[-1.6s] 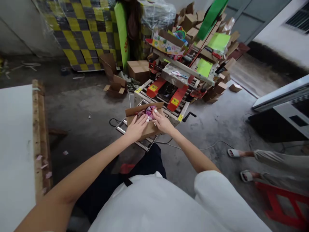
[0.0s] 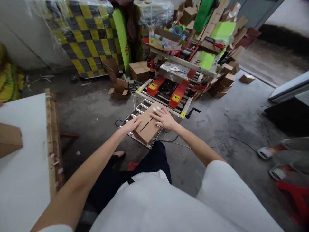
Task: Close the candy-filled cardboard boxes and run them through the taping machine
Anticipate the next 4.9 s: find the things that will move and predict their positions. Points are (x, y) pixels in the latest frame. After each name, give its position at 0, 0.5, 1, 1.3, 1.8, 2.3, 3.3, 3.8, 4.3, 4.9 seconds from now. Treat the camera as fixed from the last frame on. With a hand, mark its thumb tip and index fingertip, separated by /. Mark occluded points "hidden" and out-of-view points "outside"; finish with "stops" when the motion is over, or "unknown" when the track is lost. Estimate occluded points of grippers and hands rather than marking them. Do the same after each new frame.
candy-filled cardboard box: (150, 122) (152, 110) (155, 90) (155, 90) hidden hidden hidden hidden hidden hidden
candy-filled cardboard box: (10, 140) (10, 140) (10, 140) outside (63, 134) (144, 120) (144, 122) (146, 121) (150, 124) (150, 123)
left hand: (142, 120)/(142, 117) (145, 121)/(144, 117) outside outside (110, 141)/(117, 137) (164, 119)/(168, 114) (148, 120)/(149, 112) (140, 103)/(140, 99) (152, 130)/(148, 116) (148, 116)/(149, 112)
right hand: (154, 124)/(151, 115) (150, 130)/(148, 118) (145, 117)/(147, 107) (115, 144)/(113, 140) (119, 131)/(110, 136) (162, 106)/(162, 111) (148, 114)/(154, 116) (148, 108)/(149, 110) (157, 119)/(162, 112) (136, 143)/(136, 136)

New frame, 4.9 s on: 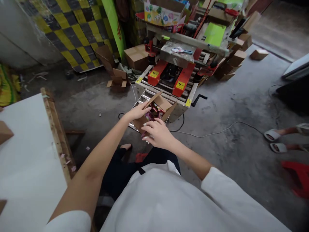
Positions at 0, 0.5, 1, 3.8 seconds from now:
left hand: (151, 108)/(152, 103) (151, 108)/(151, 104) (157, 116)/(150, 103) (112, 124)/(110, 125)
right hand: (143, 137)/(142, 130) (145, 124)/(145, 123) (158, 108)/(159, 108) unknown

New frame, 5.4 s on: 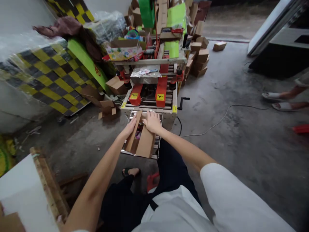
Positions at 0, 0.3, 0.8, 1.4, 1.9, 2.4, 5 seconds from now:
candy-filled cardboard box: (141, 137) (147, 134) (144, 120) hidden hidden hidden hidden
left hand: (135, 117)/(136, 113) (142, 123)/(141, 117) (138, 131)/(135, 125) unknown
right hand: (144, 118)/(147, 111) (145, 115)/(146, 106) (143, 136)/(142, 120) (133, 142)/(127, 134) (126, 171)/(120, 168) (132, 175)/(127, 172) (118, 181)/(115, 144)

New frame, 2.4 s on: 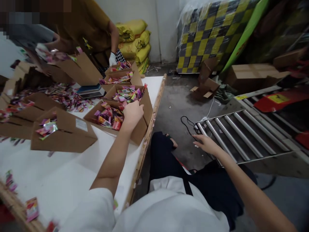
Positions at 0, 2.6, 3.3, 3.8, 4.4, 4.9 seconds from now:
candy-filled cardboard box: (63, 132) (260, 127) (286, 126) (256, 121) (262, 125) (258, 122)
right hand: (194, 141)/(191, 136) (248, 134)/(278, 111) (289, 135)/(298, 118) (258, 140)/(267, 134) (260, 121)/(268, 118) (255, 122)/(266, 116)

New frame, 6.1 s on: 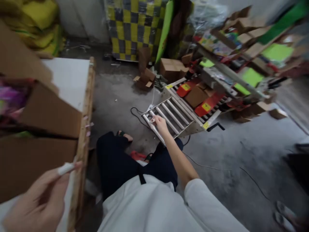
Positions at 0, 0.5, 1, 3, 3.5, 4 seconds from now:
candy-filled cardboard box: (31, 164) (31, 164) (31, 164) outside (96, 142) (172, 117)
right hand: (154, 114)/(152, 121) (119, 135)/(119, 135) (114, 142)/(112, 145) (13, 205)/(9, 211) (160, 143)/(162, 120) (200, 121)/(199, 108)

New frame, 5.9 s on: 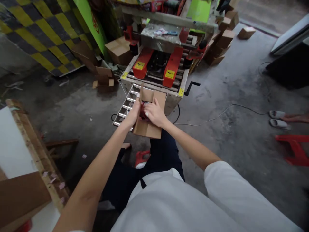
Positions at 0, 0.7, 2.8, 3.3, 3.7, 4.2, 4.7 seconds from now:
candy-filled cardboard box: (150, 113) (150, 90) hidden hidden hidden hidden hidden
candy-filled cardboard box: (22, 197) (22, 197) outside (14, 196) (136, 111) (131, 111) (136, 114)
left hand: (139, 97)/(142, 99) (135, 107)/(135, 101) unknown
right hand: (144, 109)/(140, 112) (144, 112)/(142, 93) outside (82, 158)/(97, 151) (158, 103)/(160, 98) (155, 113)/(145, 102) (148, 109)/(146, 101)

